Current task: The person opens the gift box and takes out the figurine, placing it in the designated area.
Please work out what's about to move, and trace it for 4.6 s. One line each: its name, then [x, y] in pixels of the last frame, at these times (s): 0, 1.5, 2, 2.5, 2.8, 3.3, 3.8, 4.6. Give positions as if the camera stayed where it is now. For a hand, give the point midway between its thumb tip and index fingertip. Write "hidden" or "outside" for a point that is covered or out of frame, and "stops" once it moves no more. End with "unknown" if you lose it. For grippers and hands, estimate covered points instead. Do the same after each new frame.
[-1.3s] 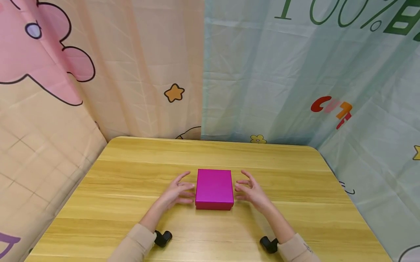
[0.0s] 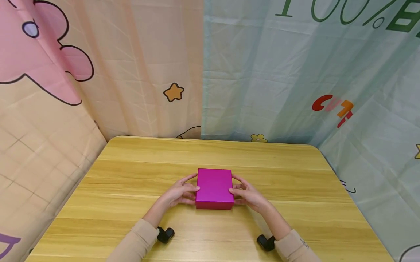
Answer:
magenta square box lid: [215, 186] [215, 180] [212, 178] [204, 175] [200, 173] [198, 171] [195, 171] [188, 173]
left hand: [196, 183] [196, 176] [192, 174] [185, 172] [181, 171] [175, 163] [173, 163] [169, 169]
right hand: [229, 183] [230, 177] [227, 174] [221, 172] [218, 170] [218, 166] [216, 165] [206, 168]

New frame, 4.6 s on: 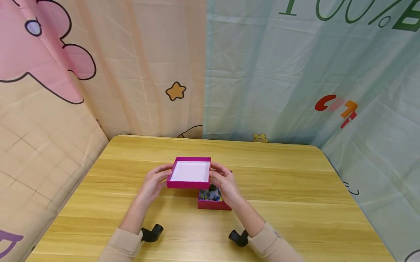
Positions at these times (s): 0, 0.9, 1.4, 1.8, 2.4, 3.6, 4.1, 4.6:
magenta square box lid: [190, 172] [170, 175] [162, 179] [160, 182] stops
left hand: [171, 169] [152, 171] [145, 174] [143, 177] [142, 180] [143, 181] [141, 179] [144, 173]
right hand: [208, 168] [188, 170] [178, 175] [176, 179] [175, 182] [176, 183] [175, 180] [188, 167]

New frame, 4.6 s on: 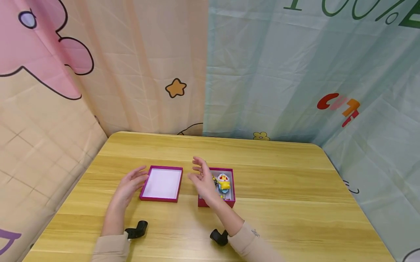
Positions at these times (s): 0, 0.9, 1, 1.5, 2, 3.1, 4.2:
left hand: [144, 171] [176, 175] [180, 175] [193, 179] [199, 183] stops
right hand: [189, 166] [220, 166] [221, 168] [219, 179] stops

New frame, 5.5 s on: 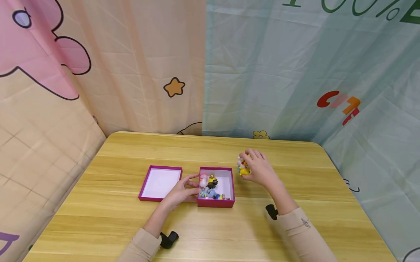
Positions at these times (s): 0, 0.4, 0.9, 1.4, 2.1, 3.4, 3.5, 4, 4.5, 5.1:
right hand: [240, 168] [242, 171] [242, 173] [242, 173] [240, 174] [215, 178] [214, 179] [211, 183] stops

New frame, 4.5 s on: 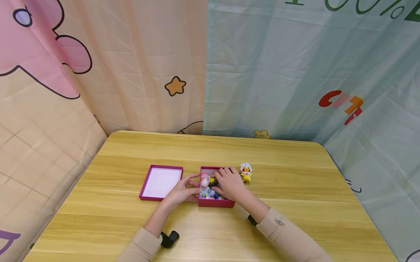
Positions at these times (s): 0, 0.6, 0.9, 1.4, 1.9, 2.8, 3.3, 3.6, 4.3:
yellow and black Minion figurine: [213, 180] [213, 181] [213, 181] [214, 178] [222, 171] [256, 163] [261, 169] [262, 174] [261, 174]
right hand: [213, 183] [212, 183] [211, 183] [213, 181] [222, 175] [255, 166] [262, 172] [262, 175] [263, 177]

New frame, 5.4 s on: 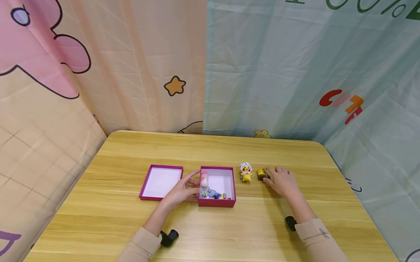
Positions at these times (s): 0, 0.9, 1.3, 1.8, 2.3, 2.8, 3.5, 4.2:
right hand: [264, 174] [235, 167] [217, 174] [206, 181] stops

